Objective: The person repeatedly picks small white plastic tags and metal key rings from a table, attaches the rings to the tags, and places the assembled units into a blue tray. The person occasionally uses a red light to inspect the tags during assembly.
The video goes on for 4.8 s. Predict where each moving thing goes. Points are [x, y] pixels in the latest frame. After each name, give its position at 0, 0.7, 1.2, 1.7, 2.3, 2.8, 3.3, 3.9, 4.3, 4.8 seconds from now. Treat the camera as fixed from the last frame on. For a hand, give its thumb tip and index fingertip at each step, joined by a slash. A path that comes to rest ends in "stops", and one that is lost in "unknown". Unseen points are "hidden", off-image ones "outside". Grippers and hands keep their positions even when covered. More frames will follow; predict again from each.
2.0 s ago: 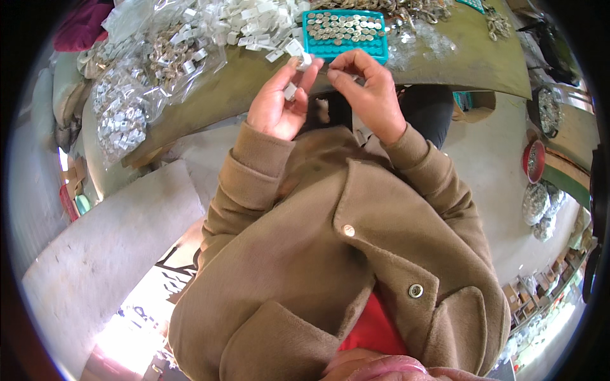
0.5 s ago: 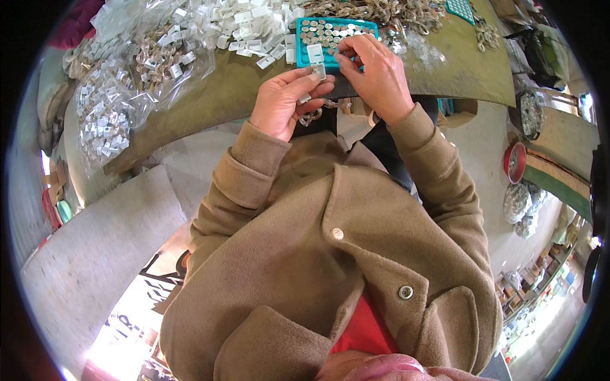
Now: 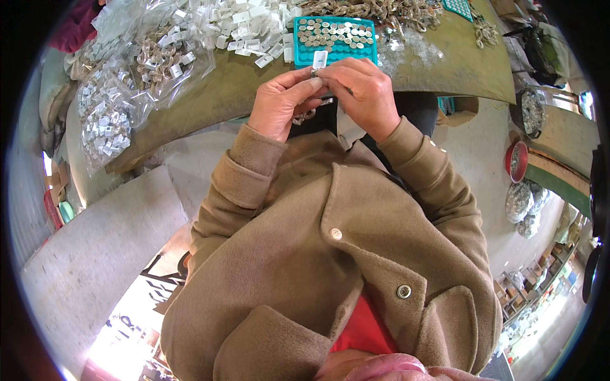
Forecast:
white hinged plastic case: [318, 64] [309, 61] [321, 63] [325, 62] [336, 69] [333, 77] [352, 107] [352, 99] [357, 98] [356, 93]
small white plastic case: [301, 96] [299, 96] hidden hidden [319, 101] [316, 107] [335, 125] [335, 119] stops
coiled LED wire with circuit board: [305, 115] [308, 113] [312, 119] [328, 99] [333, 122] [348, 112] [342, 143] [353, 137] stops
left hand: [314, 82]/[317, 71] [305, 71]/[313, 70] [318, 80]/[323, 74] [323, 81]/[322, 67] [318, 74]/[331, 73] [314, 70]/[325, 73] [341, 100]/[348, 105] [349, 95]/[359, 101] [349, 89]/[363, 98] [343, 84]/[357, 91]
right hand: [327, 78]/[324, 75] [336, 54]/[329, 47] [331, 70]/[329, 61] [332, 72]/[336, 58] [335, 67]/[329, 79] [340, 91]/[324, 68] [356, 112]/[351, 94] [391, 95]/[400, 77] [404, 92]/[404, 88] [371, 89]/[365, 84]

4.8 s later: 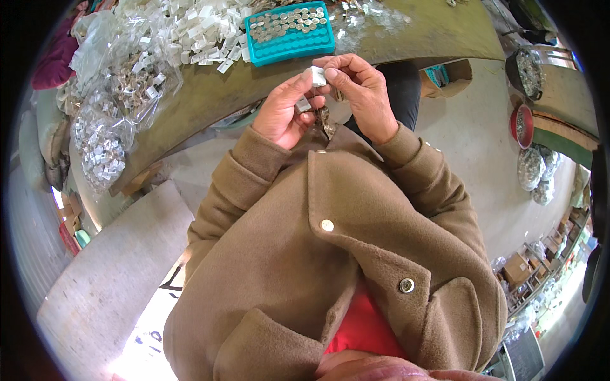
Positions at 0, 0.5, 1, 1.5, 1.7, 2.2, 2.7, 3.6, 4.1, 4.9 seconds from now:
white hinged plastic case: [317, 76] [310, 75] [309, 76] [317, 85] [298, 69] [129, 65] hidden hidden hidden hidden
small white plastic case: [303, 105] [293, 103] [289, 100] [284, 96] [282, 94] hidden hidden hidden hidden hidden
coiled LED wire with circuit board: [324, 121] [317, 118] [310, 110] [320, 113] [307, 104] hidden hidden hidden hidden hidden
coiled LED wire with circuit board: hidden hidden hidden hidden hidden hidden hidden [287, 68] [290, 79] [280, 82]
left hand: [302, 71]/[320, 74] [297, 70]/[312, 75] [302, 69]/[309, 77] [315, 82]/[316, 91] [286, 60]/[302, 62] [137, 62]/[129, 55] [238, 36]/[244, 20] [284, 33]/[286, 31] [280, 56]/[287, 56] [275, 80]/[275, 78]
right hand: [331, 70]/[324, 66] [321, 72]/[318, 67] [320, 73]/[319, 70] [329, 86]/[326, 81] [362, 37]/[348, 37] [380, 13]/[374, 9] [361, 3]/[366, 4] [305, 28]/[298, 19] [301, 39]/[291, 32] [279, 70]/[278, 66]

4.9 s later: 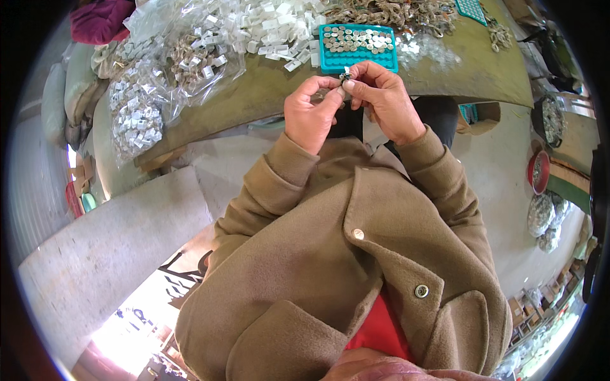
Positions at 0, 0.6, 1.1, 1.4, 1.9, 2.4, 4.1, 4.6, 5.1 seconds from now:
coiled LED wire with circuit board: [345, 93] [335, 98] [332, 109] [339, 104] [342, 108] [346, 102] [365, 96] [365, 93] [364, 89]
white hinged plastic case: hidden hidden [271, 65] [311, 64] [321, 59] [332, 60] [345, 74] [350, 65] [351, 60]
left hand: [340, 90]/[340, 88] [278, 64]/[276, 52] [269, 66]/[275, 69] [302, 71]/[313, 66] [315, 74]/[312, 58] [325, 75]/[326, 58] [343, 84]/[350, 81] [342, 74]/[351, 72] [344, 69]/[352, 68]
right hand: [348, 82]/[347, 78] [344, 79]/[348, 79] [323, 81]/[326, 84] [327, 67]/[328, 72] [331, 75]/[329, 77] [335, 75]/[334, 75] [385, 48]/[385, 46] [382, 54]/[380, 49] [376, 58]/[377, 50]

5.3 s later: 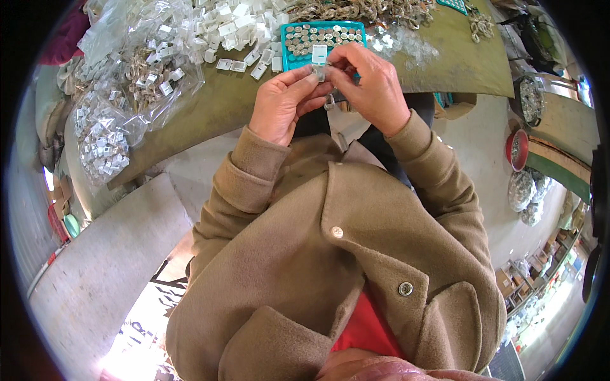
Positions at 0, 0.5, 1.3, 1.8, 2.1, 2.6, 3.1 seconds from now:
coiled LED wire with circuit board: [331, 101] [327, 103] [311, 98] [322, 109] [323, 111] [325, 115] [336, 124]
white hinged plastic case: [319, 62] [313, 71] [291, 62] [312, 66] [313, 69] [317, 67] [328, 82]
left hand: [312, 74]/[320, 68] [308, 86]/[312, 75] [286, 74]/[297, 70] [308, 82]/[315, 75] [312, 84]/[316, 72] [308, 84]/[318, 74] [311, 87]/[323, 86]
right hand: [332, 72]/[335, 63] [325, 85]/[322, 83] [322, 51]/[317, 44] [322, 74]/[318, 70] [323, 79]/[320, 78] [320, 68]/[329, 70] [332, 75]/[315, 78]

